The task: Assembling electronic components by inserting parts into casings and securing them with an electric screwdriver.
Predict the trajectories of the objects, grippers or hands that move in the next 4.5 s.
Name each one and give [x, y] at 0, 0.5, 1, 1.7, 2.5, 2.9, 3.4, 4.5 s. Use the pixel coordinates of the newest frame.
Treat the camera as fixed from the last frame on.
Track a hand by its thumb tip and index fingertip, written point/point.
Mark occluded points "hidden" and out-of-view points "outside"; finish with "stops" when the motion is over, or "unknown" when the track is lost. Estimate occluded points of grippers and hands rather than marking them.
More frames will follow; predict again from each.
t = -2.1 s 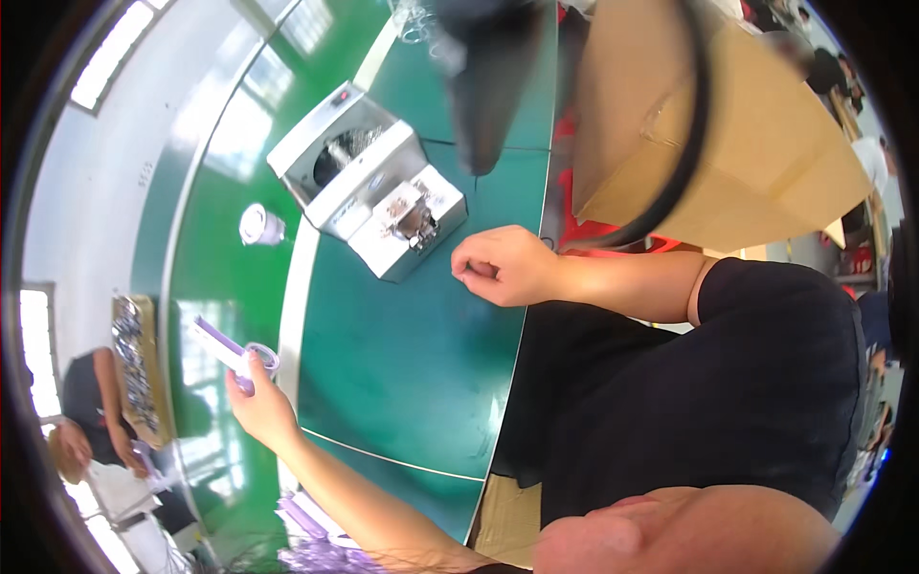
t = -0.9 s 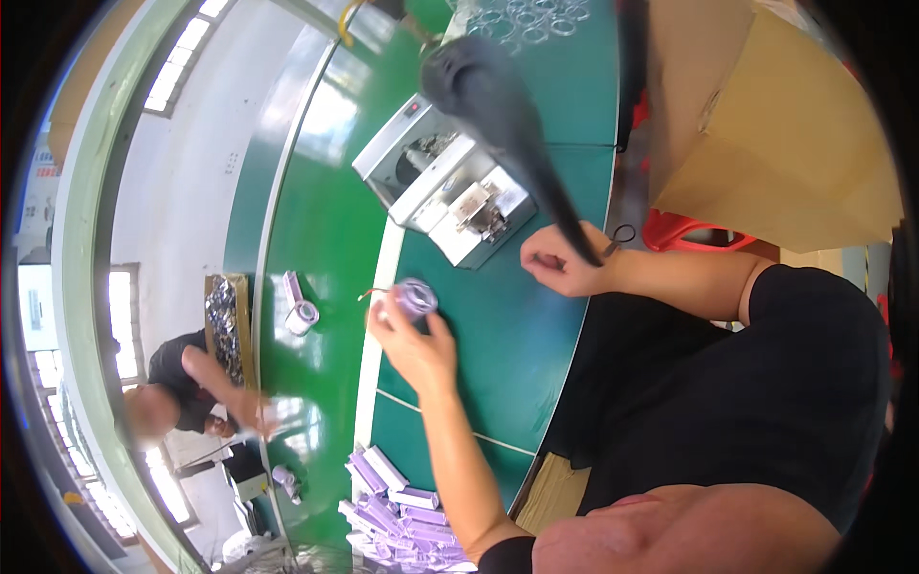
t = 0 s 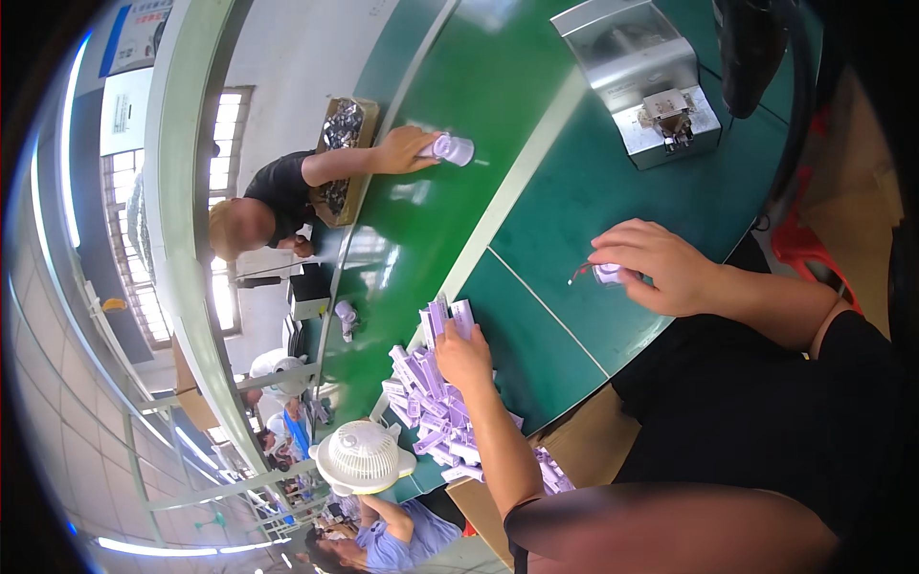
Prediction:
round purple head housing with wires: [609, 271] [606, 264] [605, 263] [630, 267] [627, 264] [636, 261] [624, 262] hidden
purple rectangular handle casing: [462, 319] [533, 285] [545, 292] [589, 264] [590, 261] [600, 249] [604, 234] [611, 249]
black electric screwdriver: [750, 50] [750, 50] [750, 50] [750, 50] [750, 50] [750, 50] [828, 87] [707, 106]
left hand: [475, 323]/[450, 318] [527, 299]/[520, 272] [546, 306]/[523, 276] [596, 281]/[557, 248] [591, 275]/[562, 243] [598, 265]/[580, 228] [606, 261]/[599, 207] [627, 273]/[618, 235]
right hand: [624, 277]/[603, 257] [604, 278]/[603, 271] [597, 284]/[599, 278] [625, 290]/[605, 237] [629, 293]/[603, 238] [707, 207]/[734, 169] unknown

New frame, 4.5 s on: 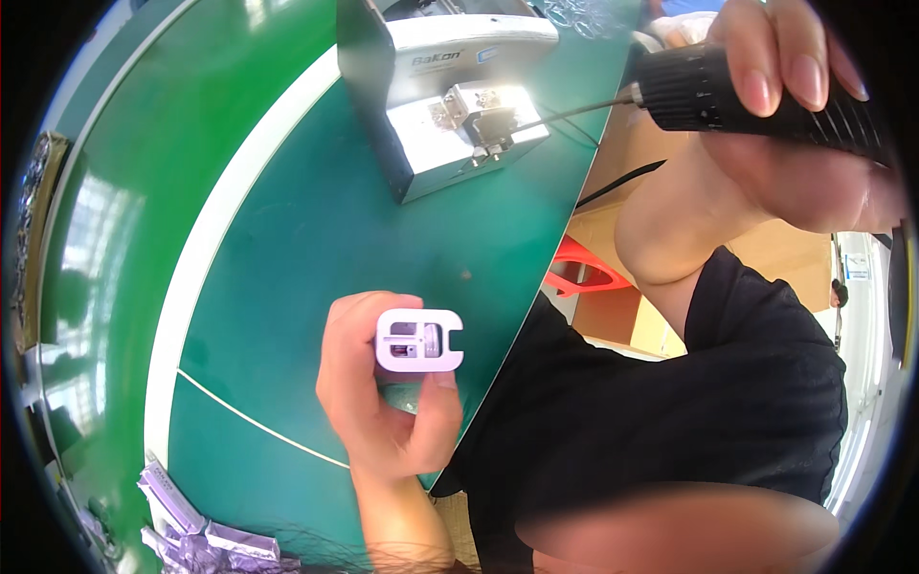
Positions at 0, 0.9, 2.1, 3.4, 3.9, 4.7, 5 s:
round purple head housing with wires: hidden [431, 366] [415, 357] [418, 365] [430, 367] [395, 359] [382, 354]
purple rectangular handle casing: [418, 342] [390, 344] [387, 318] [370, 350] [380, 356] [340, 348] [317, 330]
black electric screwdriver: [761, 100] [686, 21] [727, 6] hidden hidden [33, 334] hidden
left hand: [435, 366]/[410, 310] [350, 357]/[386, 313] [335, 306]/[378, 290] [321, 345]/[367, 311] [327, 351]/[375, 316] [271, 342]/[329, 307] [250, 328]/[327, 298]

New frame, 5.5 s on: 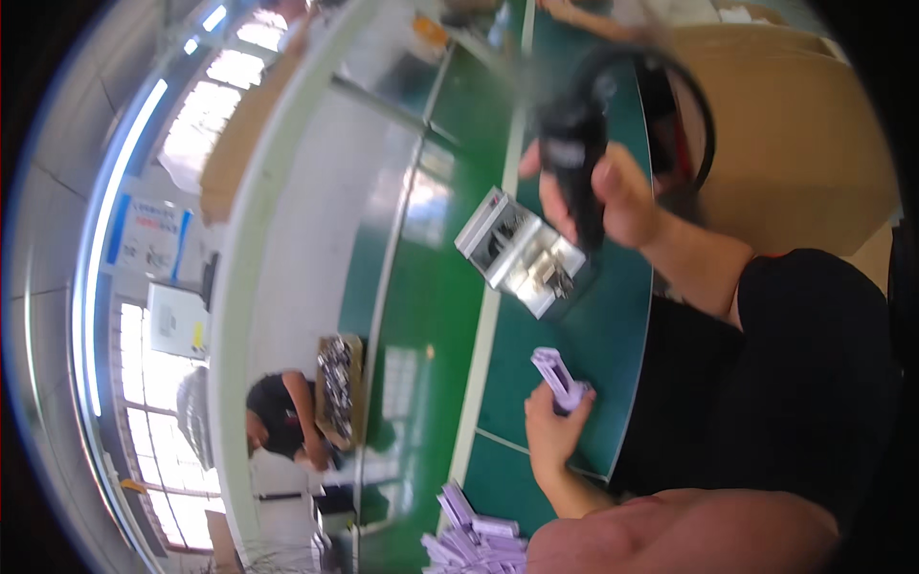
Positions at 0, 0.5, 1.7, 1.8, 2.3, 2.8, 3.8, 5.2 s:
round purple head housing with wires: [574, 397] [441, 381] [424, 397] stops
purple rectangular handle casing: [553, 372] [413, 373] [410, 384] [410, 384] [410, 384] [410, 384] [410, 384] hidden
black electric screwdriver: [577, 172] [582, 211] [585, 218] [599, 210] hidden hidden [576, 185] hidden
left hand: [598, 389]/[576, 380] [421, 372]/[427, 387] [598, 337]/[588, 322] [607, 332]/[597, 311] [607, 331]/[601, 321] [559, 318]/[552, 312] [582, 454]/[565, 445] [625, 552]/outside
right hand: [629, 157]/[541, 158] [609, 207]/[536, 207] [615, 197]/[537, 217] [619, 176]/[541, 200] unknown

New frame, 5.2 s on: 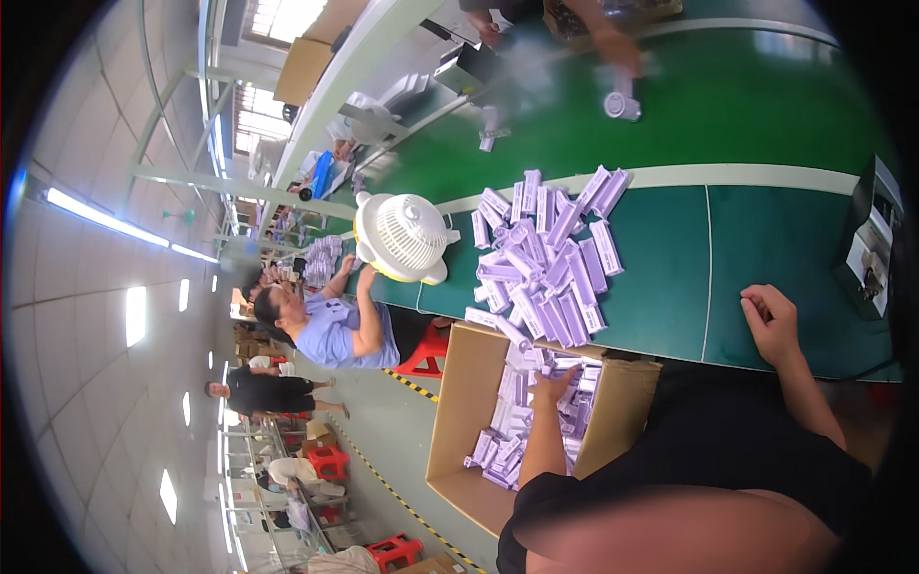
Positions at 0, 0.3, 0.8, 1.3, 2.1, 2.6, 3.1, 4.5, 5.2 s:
handful of purple casings: [549, 366] [542, 372] [552, 372] [558, 368] [561, 366] [559, 365] [539, 373] [630, 238] [630, 238]
left hand: [576, 368]/[532, 374] [565, 381]/[526, 382] [574, 383]/[531, 380] [579, 382]/[540, 372] [588, 368]/[558, 354] [583, 364]/[561, 349] [553, 377]/[534, 366] [538, 272]/[518, 251] [603, 375]/[577, 365]

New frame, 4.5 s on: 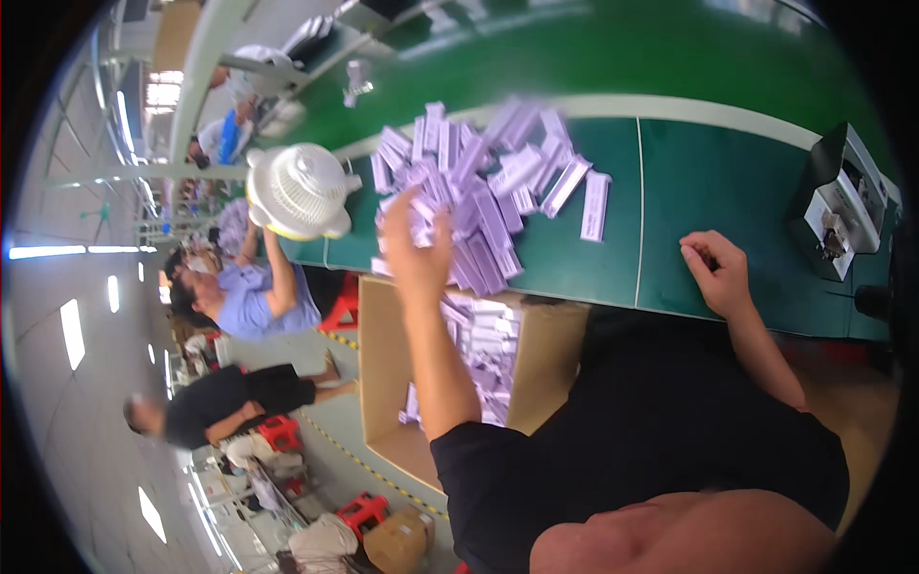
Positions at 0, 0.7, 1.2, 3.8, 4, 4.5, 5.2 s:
handful of purple casings: hidden hidden [505, 313] [489, 316] [482, 317] stops
left hand: [442, 218]/[418, 197] [529, 318]/[501, 308] [531, 312]/[508, 298] [508, 310]/[500, 303] [500, 314]/[487, 305] [503, 317]/[498, 310] [501, 315]/[498, 310]

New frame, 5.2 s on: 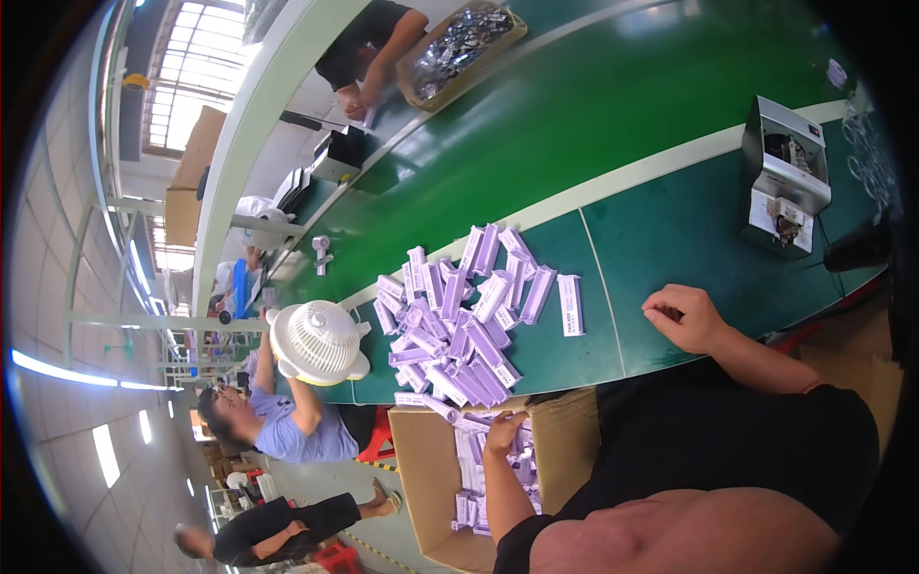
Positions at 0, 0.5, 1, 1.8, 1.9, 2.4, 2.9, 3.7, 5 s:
handful of purple casings: [505, 420] [508, 426] [490, 437] [439, 395] [459, 358] [493, 301] [491, 310] [500, 315] [500, 315]
purple rectangular handle casing: hidden hidden hidden hidden hidden hidden hidden [553, 257] [644, 255]
purple rectangular handle casing: hidden hidden hidden hidden hidden hidden hidden [557, 278] [579, 222]
left hand: [524, 414]/[521, 410] [532, 415]/[534, 411] [505, 429]/[494, 428] [422, 399]/[419, 383] [446, 360]/[441, 348] [497, 305]/[475, 295] [479, 301]/[456, 300] [553, 283]/[546, 253] [641, 216]/[636, 197]
right hand: [652, 313]/[650, 309] [655, 312]/[653, 309] [657, 310]/[655, 308] [652, 312]/[650, 308] [651, 312]/[650, 309] [652, 312]/[651, 308] [654, 313]/[652, 307] [653, 310]/[651, 308] [658, 291]/[660, 265]

